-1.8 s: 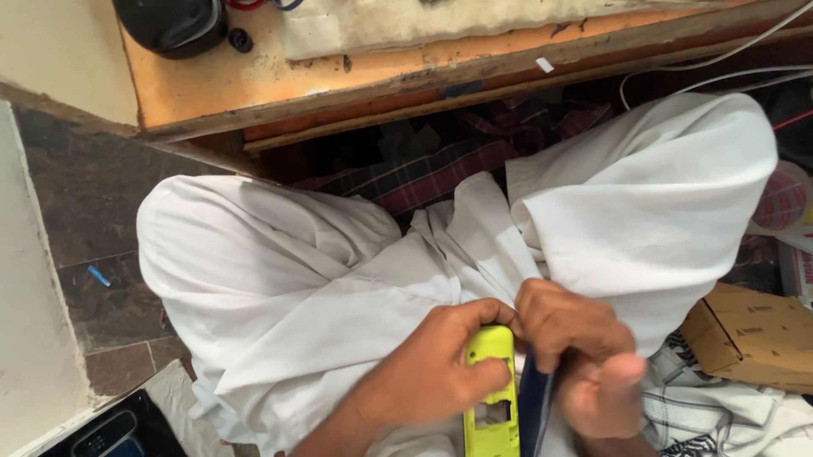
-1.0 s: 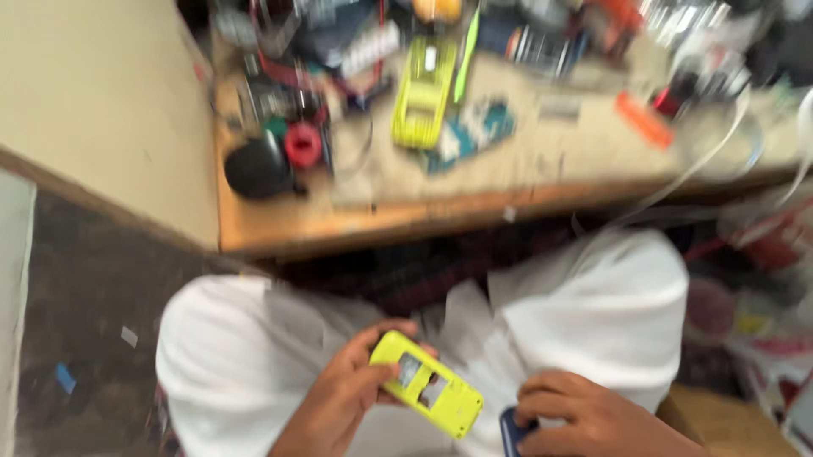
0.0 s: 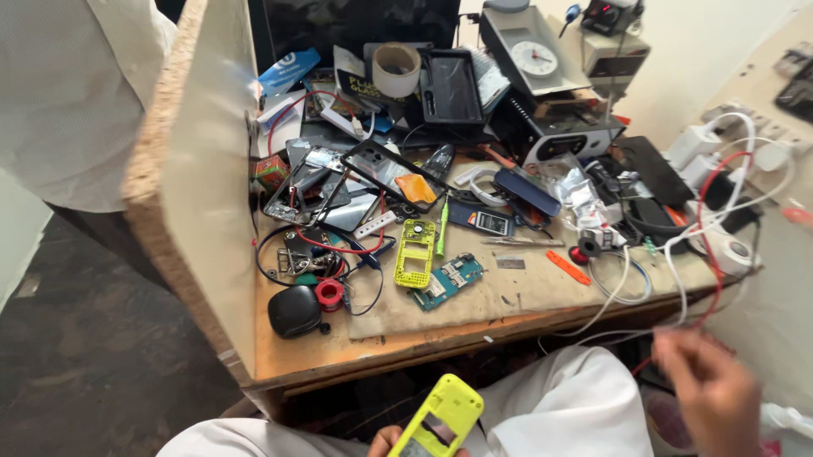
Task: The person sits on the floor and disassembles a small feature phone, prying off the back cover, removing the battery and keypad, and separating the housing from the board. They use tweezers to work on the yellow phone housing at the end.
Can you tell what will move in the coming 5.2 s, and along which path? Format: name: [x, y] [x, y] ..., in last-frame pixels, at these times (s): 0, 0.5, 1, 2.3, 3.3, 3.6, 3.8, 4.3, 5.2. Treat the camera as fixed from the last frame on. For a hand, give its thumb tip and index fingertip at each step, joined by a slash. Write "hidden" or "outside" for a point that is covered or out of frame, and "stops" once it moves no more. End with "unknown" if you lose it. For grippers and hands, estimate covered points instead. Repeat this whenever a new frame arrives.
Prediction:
yellow and navy feature phone: [437, 425] [435, 367] [459, 290] [502, 341] [514, 320] [480, 321] [476, 316] [479, 311] [488, 324]
small metal razor blade: [509, 263] [509, 263] [509, 263] [509, 263] [509, 263] [509, 263] [509, 263] [506, 262] [551, 351]
left hand: [412, 433]/[424, 407] [390, 395]/[425, 351] [460, 315]/[453, 268] [509, 364]/[509, 315] [544, 327]/[504, 282] [491, 313]/[469, 292] [453, 292]/[466, 282] [444, 281]/[462, 297] [461, 300]/[467, 302]
right hand: [655, 339]/[663, 330] [638, 441]/[649, 435] [624, 408]/[633, 400] [550, 333]/[533, 285] [554, 302]/[540, 278] [541, 268]/[537, 256] [508, 269]/[505, 254] [504, 268]/[503, 257] [561, 372]/[544, 359]

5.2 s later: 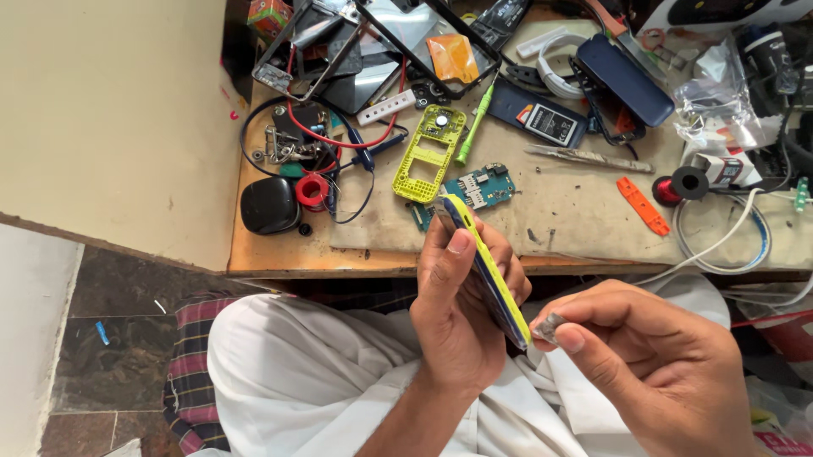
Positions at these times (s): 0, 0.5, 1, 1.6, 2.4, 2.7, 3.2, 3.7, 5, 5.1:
yellow and navy feature phone: [488, 270] [486, 271] [474, 270] [491, 273] [507, 257] [493, 250] [504, 262] [522, 274] [510, 280] [511, 280]
small metal razor blade: [549, 329] [542, 326] [545, 332] [552, 340] [566, 319] [580, 329] [570, 317] [581, 316] [582, 335] [582, 329]
left hand: [458, 237]/[474, 235] [468, 238]/[471, 229] [496, 250]/[468, 242] [511, 251]/[492, 234] [526, 222]/[513, 219] [525, 227]/[491, 217] [488, 222]/[491, 227] [520, 241]/[511, 232] [536, 259]/[506, 246] [538, 260]/[510, 247]
right hand: [569, 338]/[554, 317] [563, 338]/[550, 316] [547, 342]/[556, 330] [554, 358]/[555, 345] [558, 337]/[561, 326] [547, 315]/[571, 319] [563, 331]/[563, 307] [563, 329]/[568, 303] [548, 343]/[567, 329] [558, 342]/[567, 326]

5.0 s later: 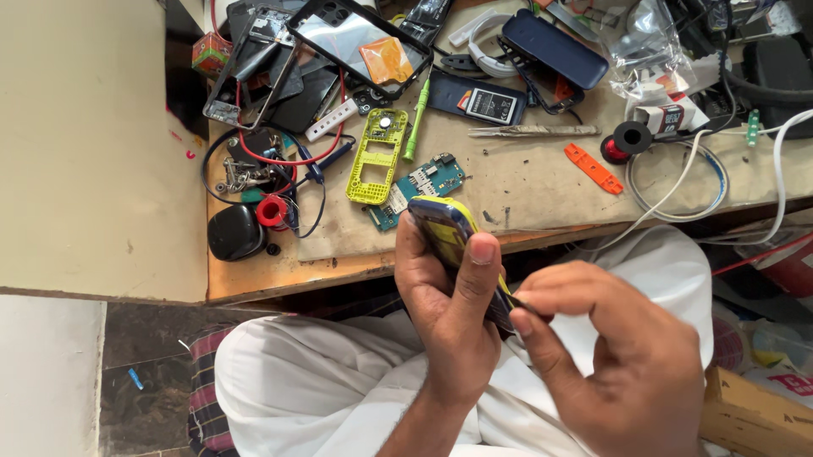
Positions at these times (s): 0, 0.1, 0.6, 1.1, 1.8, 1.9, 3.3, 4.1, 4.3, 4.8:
yellow and navy feature phone: [465, 263] [465, 263] [467, 264] [477, 261] [476, 264] [478, 265] [546, 339] [502, 366] [505, 372] [513, 392]
small metal razor blade: [523, 305] [528, 299] [534, 319] [543, 325] [529, 301] [526, 296] hidden [592, 394] [577, 390] [584, 404]
left hand: [484, 239]/[459, 231] [485, 240]/[462, 231] [505, 248]/[471, 240] [520, 257]/[485, 241] [510, 254]/[483, 237] [509, 258]/[484, 243] [537, 378]/[556, 317] [532, 390]/[525, 338] [537, 395]/[526, 340] [557, 411]/[523, 368]
right hand: [516, 318]/[530, 301] [528, 316]/[533, 299] [521, 312]/[534, 305] [526, 312]/[536, 303] [523, 312]/[521, 304] [516, 305]/[511, 298] [636, 293]/[645, 282] [568, 388]/[574, 364] [565, 388]/[570, 364] [569, 409]/[560, 381]

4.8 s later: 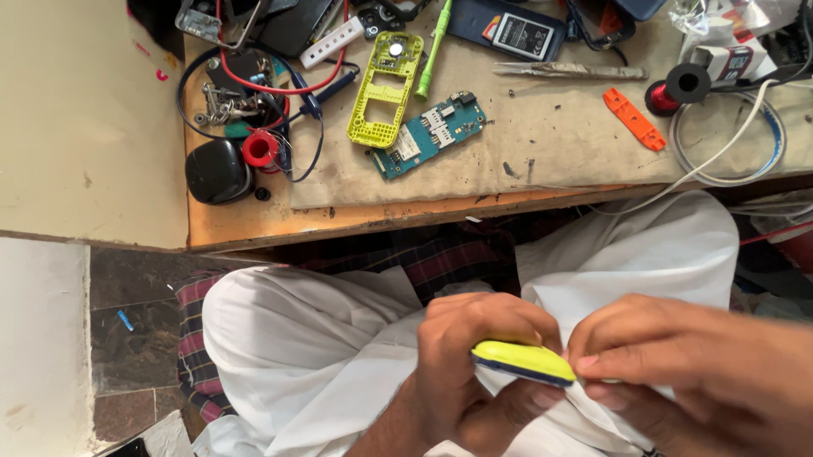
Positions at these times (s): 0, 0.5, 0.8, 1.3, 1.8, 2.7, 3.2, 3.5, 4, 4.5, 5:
yellow and navy feature phone: [523, 363] [522, 331] [529, 338] [520, 309] [518, 323] [520, 291] [512, 280] [542, 283] [510, 325] [524, 327] [521, 308]
small metal razor blade: [600, 380] [591, 346] [591, 354] [581, 306] [593, 400] [557, 391] [552, 371] [567, 322] [529, 278] [547, 287] [563, 300]
left hand: [571, 386]/[536, 339] [565, 352]/[531, 321] [567, 364]/[533, 332] [571, 317]/[529, 290] [601, 349]/[534, 309] [580, 320]/[508, 304] [575, 306]/[495, 279] [584, 310]/[499, 200] [469, 232]/[514, 249] [484, 251]/[513, 254] [499, 267]/[496, 253]
right hand: [581, 383]/[577, 356] [557, 339]/[568, 310] [601, 367]/[590, 347] [585, 303]/[607, 292] [562, 382]/[584, 394] [529, 388]/[580, 391] [527, 376]/[566, 376] [563, 341]/[564, 307] [545, 301]/[540, 285] [561, 306]/[560, 287] [542, 298]/[566, 283]

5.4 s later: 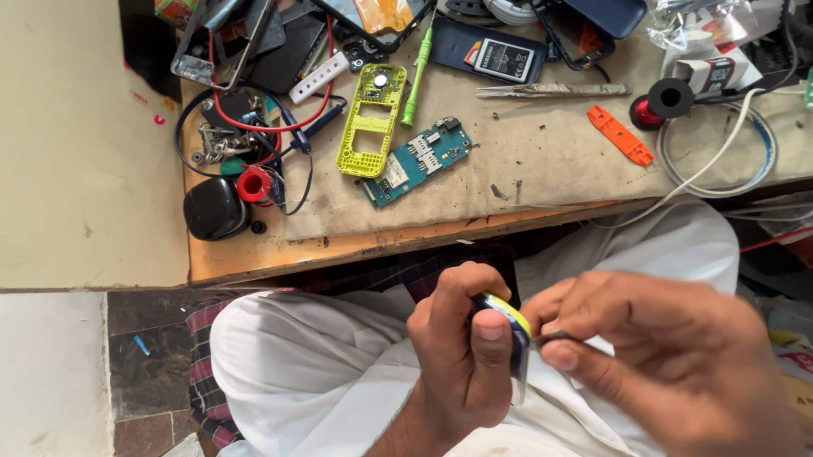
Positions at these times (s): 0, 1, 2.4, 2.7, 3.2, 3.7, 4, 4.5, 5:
yellow and navy feature phone: [514, 340] [542, 245] [567, 159] [560, 154] [568, 159] [564, 152] [566, 154] [567, 153] [585, 152]
small metal razor blade: [551, 338] [569, 230] [591, 147] [580, 163] [584, 179] [563, 232] [596, 186] [586, 184] [587, 193]
left hand: [497, 313]/[499, 293] [525, 204]/[522, 203] [564, 58]/[567, 103] [606, 71]/[580, 98] [609, 74]/[595, 103] [599, 64]/[595, 93] [596, 64]/[592, 94] [597, 65]/[592, 96] [587, 63]/[587, 100]
right hand: [567, 350]/[562, 337] [572, 239]/[589, 233] [588, 158]/[597, 157] [581, 167]/[590, 169] [595, 191]/[603, 190] [575, 237]/[578, 234] [603, 197]/[606, 194] [584, 197]/[590, 198] [588, 194]/[600, 195]

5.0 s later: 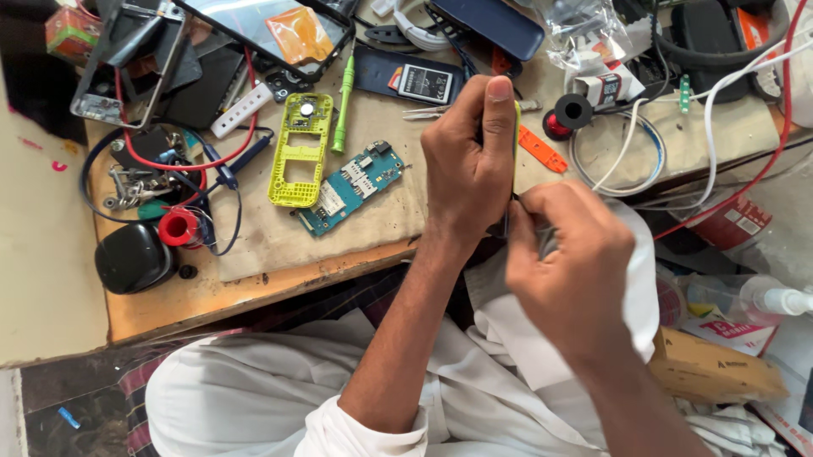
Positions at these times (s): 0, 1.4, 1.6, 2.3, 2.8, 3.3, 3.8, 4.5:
yellow and navy feature phone: [511, 163] [503, 169] [503, 168] [498, 168] [497, 168] [498, 171] [493, 169] [490, 169]
small metal razor blade: [518, 201] [525, 214] [527, 209] [521, 219] [513, 221] [518, 215] [520, 225] [513, 226]
left hand: [500, 83]/[506, 115] [531, 94]/[515, 115] [530, 92]/[512, 113] [509, 86]/[506, 108] [511, 91]/[504, 114] [508, 92]/[504, 112] [475, 79]/[485, 113] [469, 75]/[480, 115]
right hand: [519, 201]/[529, 201] [528, 223]/[530, 219] [525, 221]/[534, 214] [517, 228]/[520, 229] [515, 233]/[518, 231] [514, 231]/[518, 226] [515, 235]/[515, 230] [500, 235]/[505, 227]

